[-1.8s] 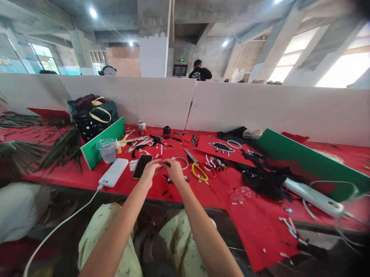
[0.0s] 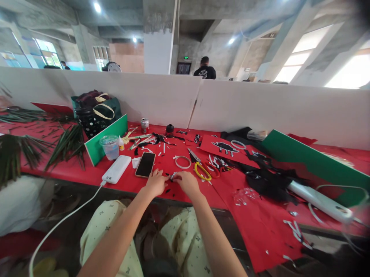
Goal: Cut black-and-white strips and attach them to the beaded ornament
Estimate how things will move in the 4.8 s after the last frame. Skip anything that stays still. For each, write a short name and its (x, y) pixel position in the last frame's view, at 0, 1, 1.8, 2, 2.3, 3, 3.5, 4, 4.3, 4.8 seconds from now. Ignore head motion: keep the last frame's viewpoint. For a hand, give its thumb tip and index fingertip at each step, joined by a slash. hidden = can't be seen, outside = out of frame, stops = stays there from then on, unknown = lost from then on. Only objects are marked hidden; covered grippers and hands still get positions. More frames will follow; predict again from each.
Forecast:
left hand: (166, 183)/(169, 178) (156, 173)/(158, 166) (160, 170)/(158, 168) (159, 173)/(157, 169) (158, 172)/(158, 171) (161, 172)/(163, 173) (160, 174)/(162, 175) (161, 173)/(163, 174) (169, 169)/(169, 171) (169, 171)/(170, 173)
right hand: (176, 180)/(173, 179) (175, 180)/(172, 181) (176, 181)/(172, 181) (176, 180)/(173, 175) (174, 179)/(171, 178) (173, 175)/(170, 174) (170, 177)/(170, 176) (172, 178)/(169, 174) (172, 174)/(166, 169) (172, 172)/(167, 170)

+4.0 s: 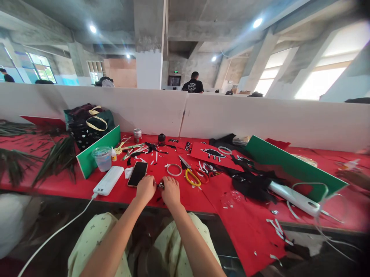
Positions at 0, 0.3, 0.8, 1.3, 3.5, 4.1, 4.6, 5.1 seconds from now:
left hand: (153, 182)/(155, 183) (160, 178)/(160, 180) (161, 179)/(161, 181) (149, 178)/(148, 169) (157, 199)/(165, 196) stops
right hand: (163, 186)/(161, 182) (163, 182)/(157, 178) (163, 180)/(159, 178) (164, 183)/(162, 182) (167, 189)/(165, 189) stops

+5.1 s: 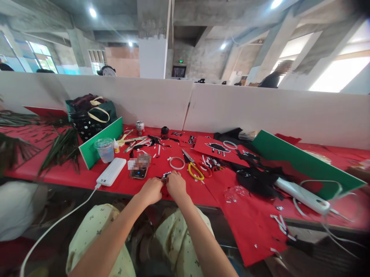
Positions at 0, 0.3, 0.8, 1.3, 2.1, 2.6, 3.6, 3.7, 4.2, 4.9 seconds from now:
black-and-white beaded ornament: (166, 177) (166, 177) (165, 178) (165, 178) (166, 177) (165, 177) (173, 178) stops
right hand: (170, 181)/(167, 181) (169, 181)/(167, 179) (169, 181)/(167, 181) (168, 181)/(168, 181) (168, 181)/(168, 177) (167, 180)/(167, 177) (179, 183)/(173, 178) (180, 184)/(174, 180) (183, 183)/(179, 181) (183, 184)/(181, 182)

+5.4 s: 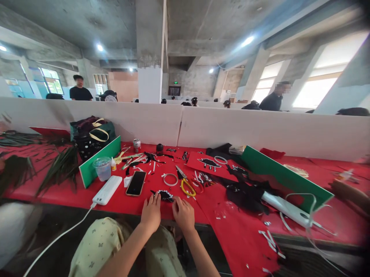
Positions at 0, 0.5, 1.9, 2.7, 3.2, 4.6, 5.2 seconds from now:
small black-and-white strip: hidden hidden hidden (165, 184) (166, 182) (156, 178) (151, 172)
left hand: (154, 208)/(160, 196) (157, 206)/(160, 195) (157, 196)/(156, 182) (168, 185)/(169, 186) (166, 182)/(165, 184) (157, 178)/(158, 179) (154, 174)/(155, 176)
right hand: (176, 201)/(172, 199) (175, 201)/(171, 198) (179, 187)/(182, 184) (170, 187)/(171, 180) (172, 181)/(173, 177) (210, 182)/(209, 181) (211, 183)/(210, 182)

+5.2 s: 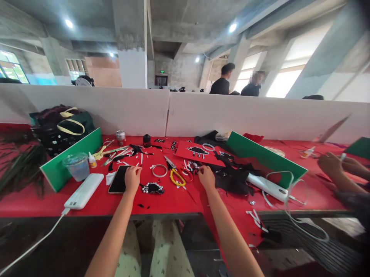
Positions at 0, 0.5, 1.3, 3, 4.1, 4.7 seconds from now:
small black-and-white strip: (137, 165) (137, 165) (137, 165) (138, 168) (148, 168) (149, 172)
left hand: (141, 167)/(142, 169) (141, 167)/(140, 171) (136, 169)/(140, 167) (138, 169)/(140, 167) (146, 168)/(148, 164) (150, 174)/(148, 168)

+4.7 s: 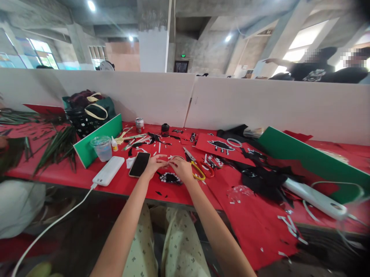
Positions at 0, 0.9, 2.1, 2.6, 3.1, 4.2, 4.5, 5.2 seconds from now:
small black-and-white strip: (167, 161) (178, 177) (170, 174) (174, 176) (176, 180) hidden hidden hidden
left hand: (168, 163)/(167, 157) (172, 177)/(175, 172) (173, 179)/(175, 173) (174, 178)/(176, 173) (169, 165)/(170, 167) (170, 178)/(175, 168) stops
right hand: (170, 163)/(168, 163) (184, 182)/(182, 178) (174, 177)/(171, 176) (174, 178)/(173, 178) (178, 182)/(176, 182) (172, 181)/(170, 182) stops

